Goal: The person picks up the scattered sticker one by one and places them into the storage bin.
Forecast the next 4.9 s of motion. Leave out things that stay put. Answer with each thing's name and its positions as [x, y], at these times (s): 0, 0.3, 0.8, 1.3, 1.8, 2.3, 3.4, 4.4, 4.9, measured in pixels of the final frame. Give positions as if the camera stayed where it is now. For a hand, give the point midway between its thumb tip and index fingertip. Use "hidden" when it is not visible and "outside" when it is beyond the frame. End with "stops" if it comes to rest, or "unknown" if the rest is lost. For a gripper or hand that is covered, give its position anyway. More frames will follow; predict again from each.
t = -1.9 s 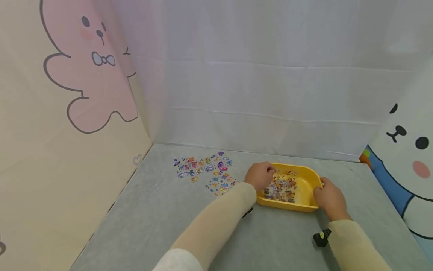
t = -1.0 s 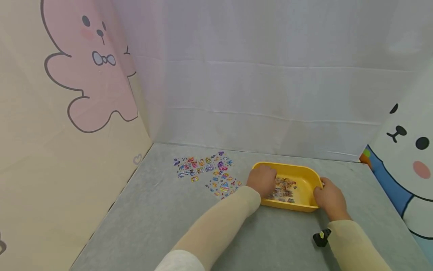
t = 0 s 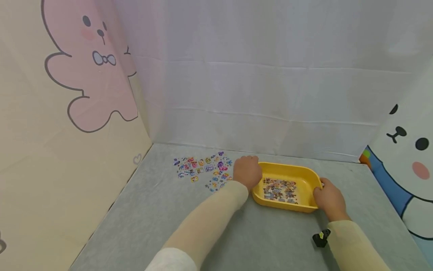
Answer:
left hand: [255, 165] [233, 161] [219, 165] [216, 174] [214, 183] [209, 188] [204, 189] [206, 187] [208, 185]

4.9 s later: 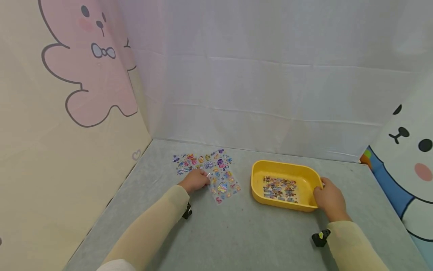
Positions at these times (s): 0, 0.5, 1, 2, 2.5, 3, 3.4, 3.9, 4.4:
clear sticker sheet with blue and orange cartoons: [223, 185] [230, 188] [229, 185] [229, 182] [233, 168] [254, 165] [272, 169] [283, 173] [286, 179]
left hand: [208, 183] [215, 184] [215, 183] [214, 181] [219, 170] [240, 172] [256, 173] [268, 178] [276, 183]

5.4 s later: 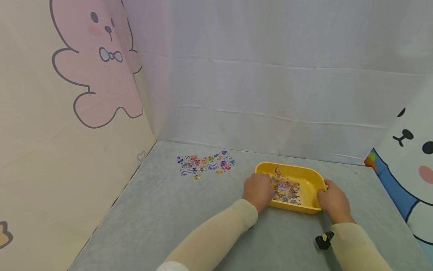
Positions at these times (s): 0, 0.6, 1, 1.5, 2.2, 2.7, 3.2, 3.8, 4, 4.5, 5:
left hand: [268, 187] [263, 177] [252, 172] [234, 169] [204, 162] [197, 161] [198, 163] stops

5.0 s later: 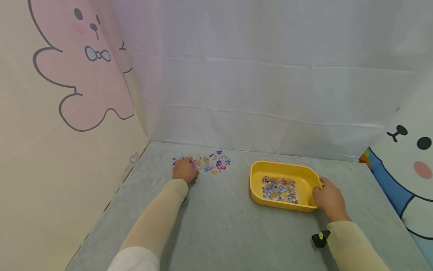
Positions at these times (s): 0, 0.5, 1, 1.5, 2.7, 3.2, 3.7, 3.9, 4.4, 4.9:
clear sticker sheet with pink, yellow and purple cartoons: [201, 166] [200, 166] [198, 166] [197, 166] [208, 165] [217, 164] [229, 163] [234, 164] [249, 165] [267, 172]
left hand: [191, 166] [190, 167] [189, 170] [187, 166] [196, 168] [206, 166] [218, 165] [222, 167] [237, 173] [254, 178]

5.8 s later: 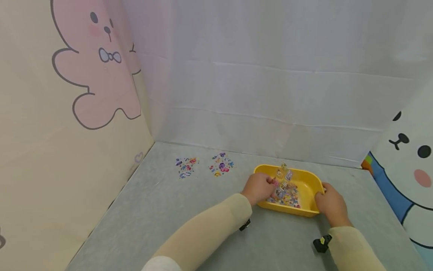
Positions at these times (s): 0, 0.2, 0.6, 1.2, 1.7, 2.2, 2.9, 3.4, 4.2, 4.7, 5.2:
clear sticker sheet with pink, yellow and purple cartoons: [284, 183] [285, 186] [281, 187] [281, 193] stops
left hand: [274, 189] [273, 192] [265, 190] [256, 179] [237, 170] [211, 167] [181, 159] [181, 160] [182, 163] stops

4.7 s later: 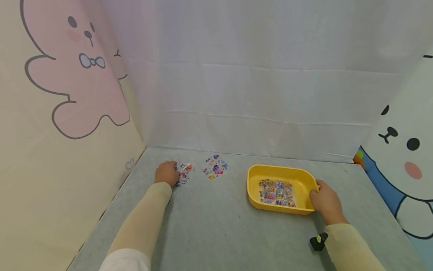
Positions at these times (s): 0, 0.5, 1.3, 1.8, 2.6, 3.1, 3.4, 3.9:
clear sticker sheet with purple and red cartoons: [183, 173] [183, 174] [186, 170] [195, 170] [212, 168] [227, 169] [234, 169] [251, 171]
left hand: [175, 168] [175, 171] [178, 168] [183, 167] [202, 165] [217, 165] [226, 168] [241, 168]

